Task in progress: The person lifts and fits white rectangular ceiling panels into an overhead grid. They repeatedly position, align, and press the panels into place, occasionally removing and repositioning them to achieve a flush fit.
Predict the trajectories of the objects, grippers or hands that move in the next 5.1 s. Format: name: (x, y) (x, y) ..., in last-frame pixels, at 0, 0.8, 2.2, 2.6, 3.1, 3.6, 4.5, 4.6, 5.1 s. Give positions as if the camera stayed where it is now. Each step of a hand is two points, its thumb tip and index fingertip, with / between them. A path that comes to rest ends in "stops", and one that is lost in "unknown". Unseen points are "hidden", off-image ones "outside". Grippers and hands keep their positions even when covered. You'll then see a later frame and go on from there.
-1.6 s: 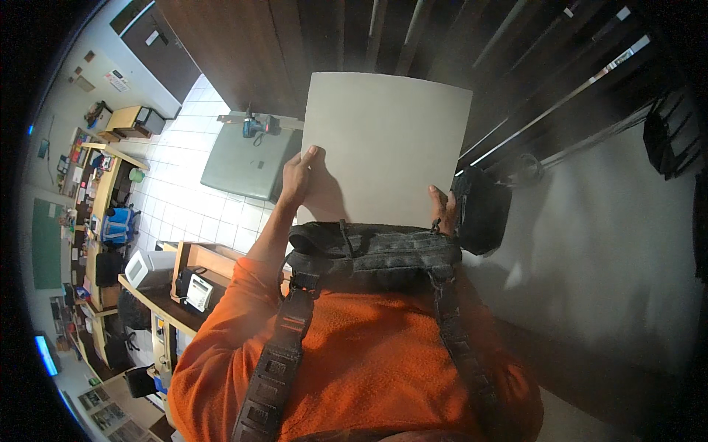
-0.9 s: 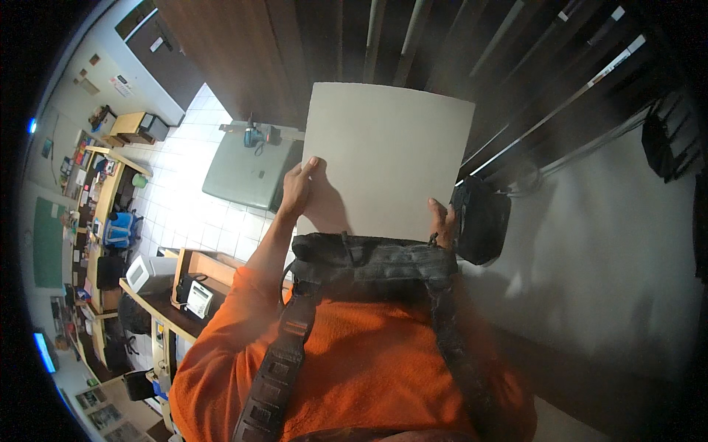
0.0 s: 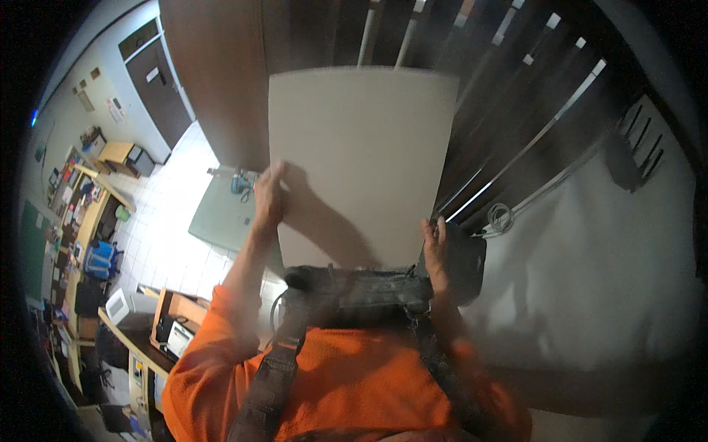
white rectangular ceiling panel: (356, 177) (399, 121) (554, 22) (551, 41) (558, 58) hidden hidden hidden outside
left hand: (277, 165)/(287, 170) (294, 150)/(295, 144) outside outside outside unknown
right hand: (425, 221)/(433, 217) (432, 164)/(465, 152) (590, 90)/(620, 85) (593, 108)/(614, 123) (588, 105)/(618, 112) unknown

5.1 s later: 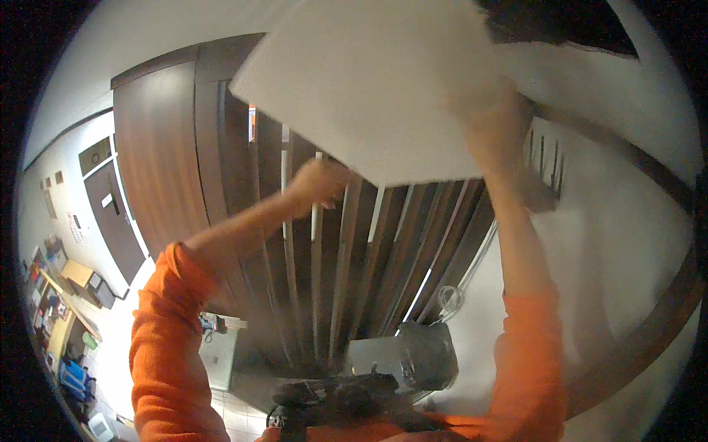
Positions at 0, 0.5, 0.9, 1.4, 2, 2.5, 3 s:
white rectangular ceiling panel: (382, 80) (398, 145) (401, 171) (422, 136) (526, 28) (532, 18) (525, 7)
left hand: (348, 162)/(347, 168) (344, 250)/(325, 250) (338, 210)/(338, 211) (349, 63)/(367, 77) outside outside outside
right hand: (443, 101)/(489, 78) (451, 139)/(484, 108) (458, 132)/(489, 117) (525, 196)/(529, 162) (598, 58)/(630, 44) (599, 54)/(628, 38) (607, 54)/(625, 37)

